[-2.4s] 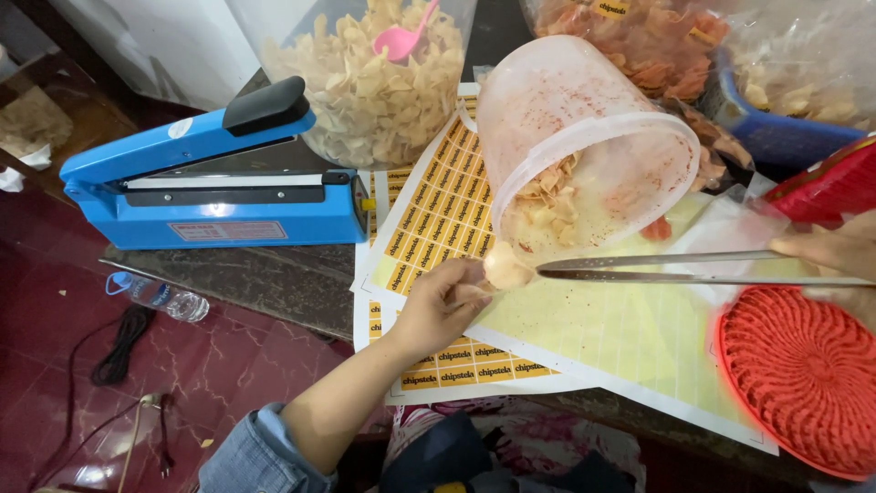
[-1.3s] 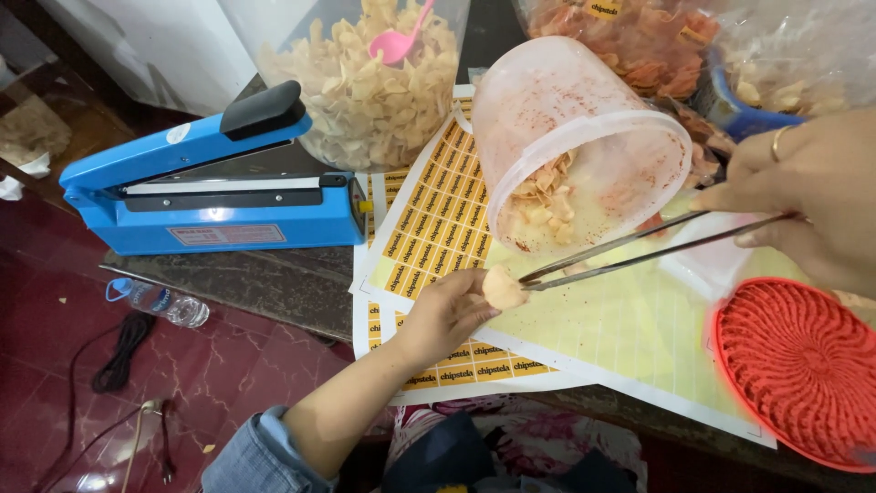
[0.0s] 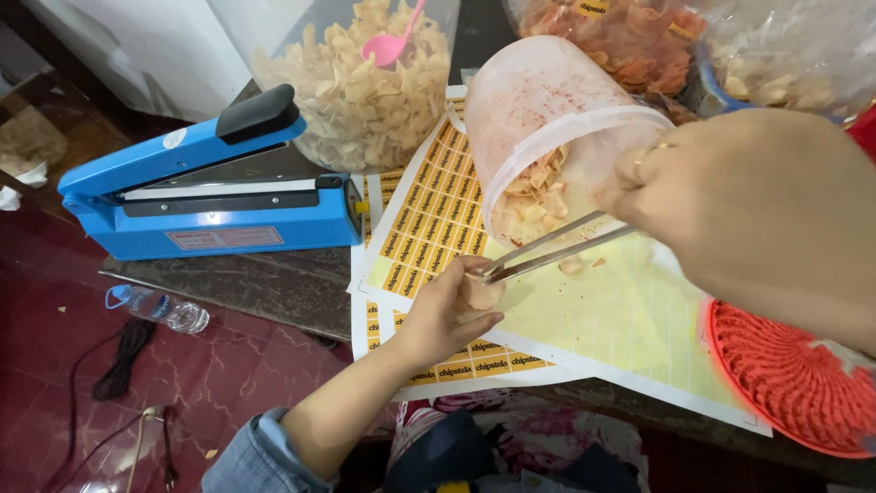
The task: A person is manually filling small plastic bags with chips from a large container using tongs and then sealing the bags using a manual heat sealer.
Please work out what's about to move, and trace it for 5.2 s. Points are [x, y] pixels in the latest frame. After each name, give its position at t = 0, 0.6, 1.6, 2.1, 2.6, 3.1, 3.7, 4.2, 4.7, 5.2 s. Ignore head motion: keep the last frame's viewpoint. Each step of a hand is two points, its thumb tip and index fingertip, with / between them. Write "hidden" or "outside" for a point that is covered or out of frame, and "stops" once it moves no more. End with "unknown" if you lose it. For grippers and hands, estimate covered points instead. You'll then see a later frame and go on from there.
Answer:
metal tongs: [582, 237] [601, 250] [630, 241] [617, 243] [614, 244] [671, 208] [713, 212] [629, 216] [658, 204] [627, 208]
small clear plastic bag of chips: [476, 296] [478, 300] [481, 291] [484, 306] [487, 319] [487, 295] [483, 282] [509, 307] [519, 299] [515, 302]
left hand: [498, 317]/[485, 269] [503, 320]/[496, 277] [488, 300]/[492, 281] [503, 325]/[502, 295] [498, 348]/[509, 334] [496, 315]/[487, 286] [487, 274]/[486, 290] [516, 307]/[521, 283] [514, 321]/[508, 286] [518, 303]/[512, 289]
right hand: [703, 195]/[618, 203] [697, 213]/[626, 203] [710, 223]/[665, 193] [727, 195]/[657, 203] [695, 201]/[642, 207] [754, 196]/[713, 160] [716, 323]/[691, 273] [546, 291]/[565, 262] [559, 279]/[582, 254] [542, 293]/[563, 266]

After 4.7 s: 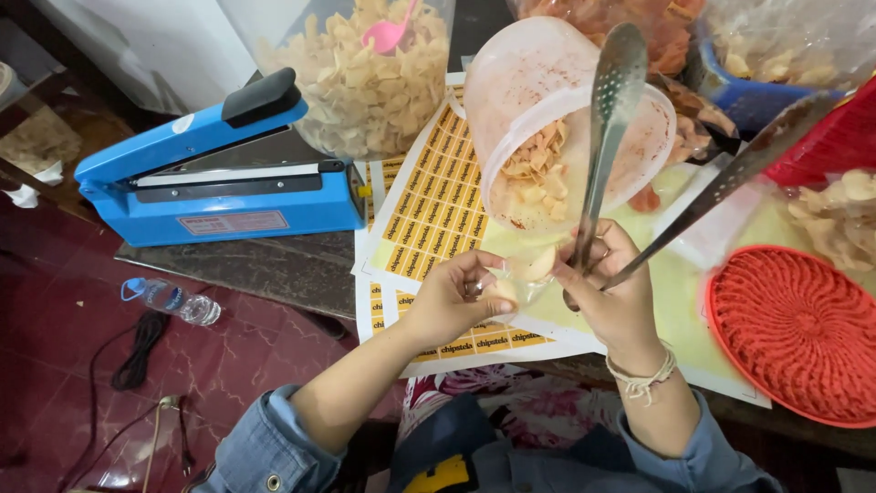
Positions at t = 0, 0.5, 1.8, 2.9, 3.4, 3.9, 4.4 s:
metal tongs: [646, 185] [616, 190] [647, 199] [639, 198] [682, 202] [662, 204] [631, 211]
small clear plastic bag of chips: [513, 283] [508, 285] [506, 316] [498, 337] [524, 298] [523, 310] [498, 332]
left hand: [509, 305]/[504, 271] [510, 286]/[504, 273] [513, 288]/[508, 284] [512, 280]/[509, 281] [513, 337]/[510, 281] [509, 298]/[510, 273] [500, 275]/[494, 279]
right hand: [551, 262]/[574, 237] [535, 276]/[555, 250] [528, 284]/[548, 255] [531, 280]/[544, 263] [564, 267]/[589, 243] [558, 283]/[573, 261] [533, 293]/[547, 275]

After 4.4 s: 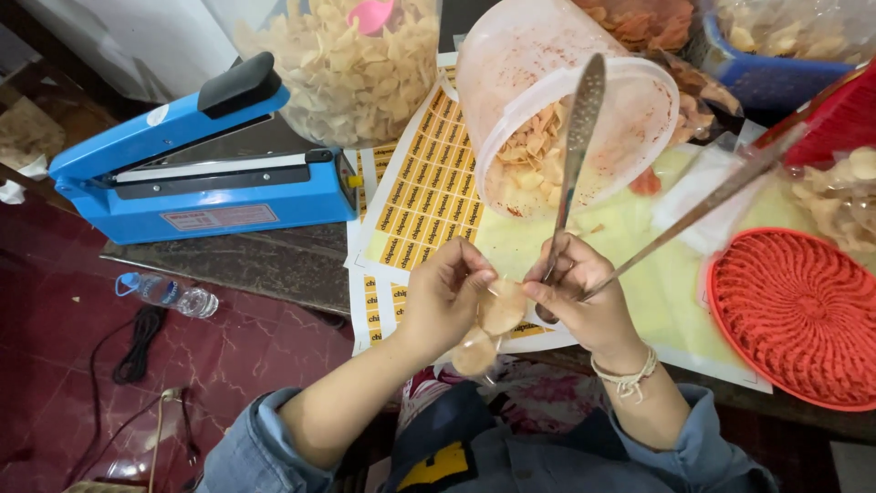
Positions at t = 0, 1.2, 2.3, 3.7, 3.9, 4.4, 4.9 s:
metal tongs: [630, 199] [684, 213] [671, 220] [683, 226] [633, 243] [615, 242] [651, 232]
small clear plastic bag of chips: [493, 326] [513, 297] [511, 295] [523, 302] [509, 311] [499, 310] [511, 302]
left hand: [494, 267]/[488, 272] [528, 325]/[516, 278] [525, 324]/[518, 286] [527, 344]/[524, 258] [519, 318]/[516, 301] [509, 311]/[506, 312] [501, 352]/[506, 273]
right hand: [529, 285]/[543, 267] [541, 275]/[562, 256] [525, 297]/[558, 260] [563, 304]/[586, 279] [537, 320]/[555, 294] [522, 311]/[537, 295] [548, 298]/[563, 288]

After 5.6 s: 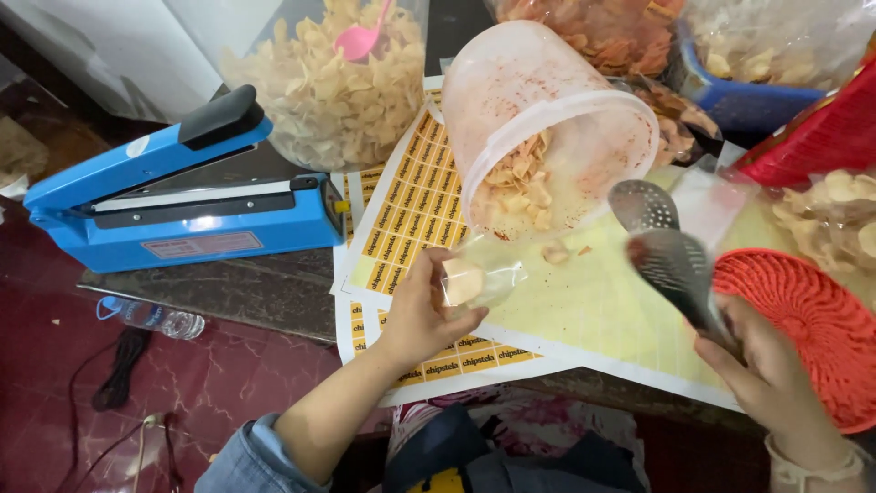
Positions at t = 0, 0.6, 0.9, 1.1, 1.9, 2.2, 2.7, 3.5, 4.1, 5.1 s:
metal tongs: [684, 281] [625, 206] [593, 172] [577, 171] [585, 178] [599, 188] [603, 199] [619, 185] [570, 151] [600, 211]
left hand: [481, 311]/[455, 264] [479, 303]/[459, 268] [475, 299]/[452, 262] [475, 299]/[451, 263] [475, 301]/[453, 250] [481, 307]/[449, 257] [475, 305]/[450, 258] [474, 304]/[449, 258] [471, 303]/[449, 257] [474, 298]/[442, 250]
right hand: [696, 339]/[694, 326] [657, 228]/[670, 202] [628, 179]/[616, 161] [586, 174]/[600, 166] [609, 200]/[606, 172] [616, 212]/[635, 192] [625, 225]/[646, 216] [658, 220]/[677, 192] [593, 153]/[594, 147] [627, 235]/[640, 224]

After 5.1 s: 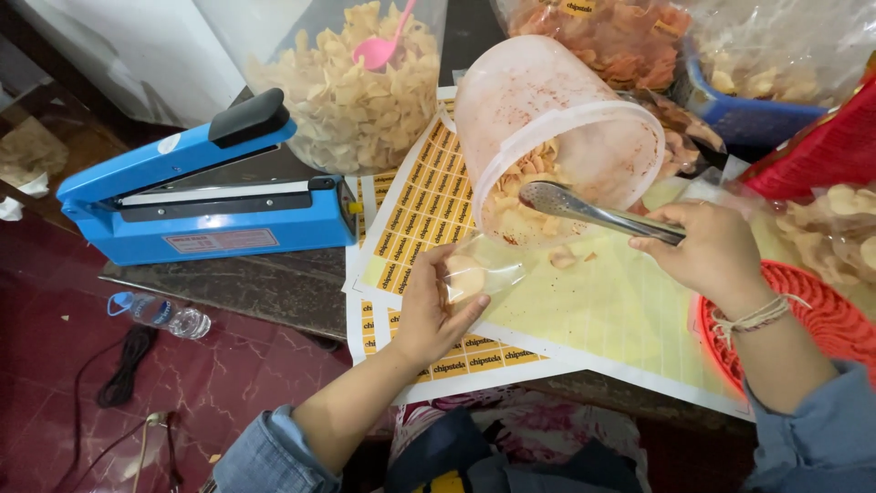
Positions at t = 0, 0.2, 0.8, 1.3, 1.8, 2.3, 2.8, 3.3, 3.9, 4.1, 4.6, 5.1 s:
metal tongs: [606, 218] [607, 220] [622, 226] [653, 234] [652, 239] [655, 248] [653, 258] [660, 261] [661, 260] [660, 261] [660, 258] [636, 248]
right hand: [633, 241]/[645, 230] [631, 245]/[645, 231] [643, 253]/[659, 242] [680, 269]/[686, 256] [681, 276]/[684, 263] [685, 285]/[691, 261] [685, 294]/[692, 267] [696, 296]/[707, 268] [694, 293]/[702, 267] [694, 295]/[698, 268] [698, 286]/[697, 267] [675, 271]/[681, 243]

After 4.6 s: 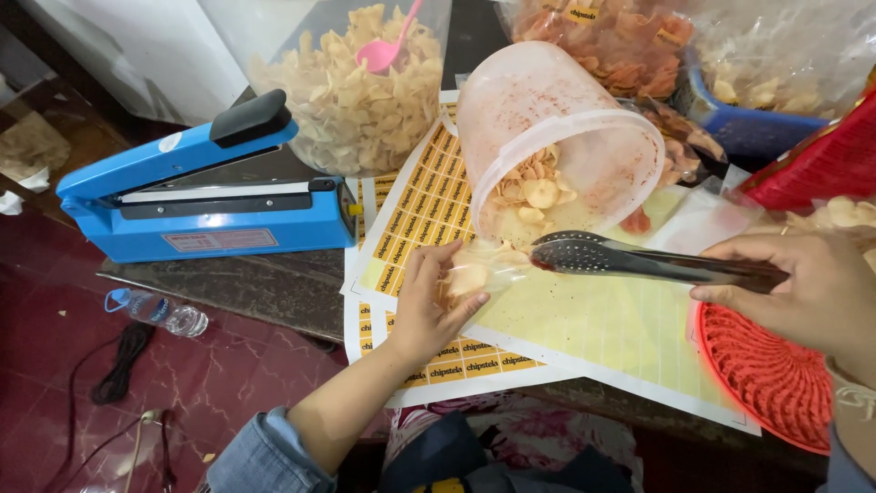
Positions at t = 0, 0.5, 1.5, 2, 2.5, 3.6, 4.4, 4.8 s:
metal tongs: [657, 264] [633, 253] [645, 235] [582, 281] [609, 251] [669, 254] [634, 248] [620, 226]
small clear plastic bag of chips: [478, 274] [479, 279] [472, 274] [487, 282] [499, 293] [454, 260] stops
left hand: [485, 294]/[460, 241] [489, 298]/[466, 246] [485, 297]/[453, 261] [494, 313]/[467, 277] [508, 332]/[476, 288] [480, 281]/[452, 259] stops
right hand: [694, 293]/[694, 274] [672, 277]/[678, 249] [690, 266]/[681, 244] [593, 350]/[550, 303] [535, 303]/[547, 287] [689, 313]/[680, 291] [675, 257]/[677, 238] [656, 236]/[665, 223]

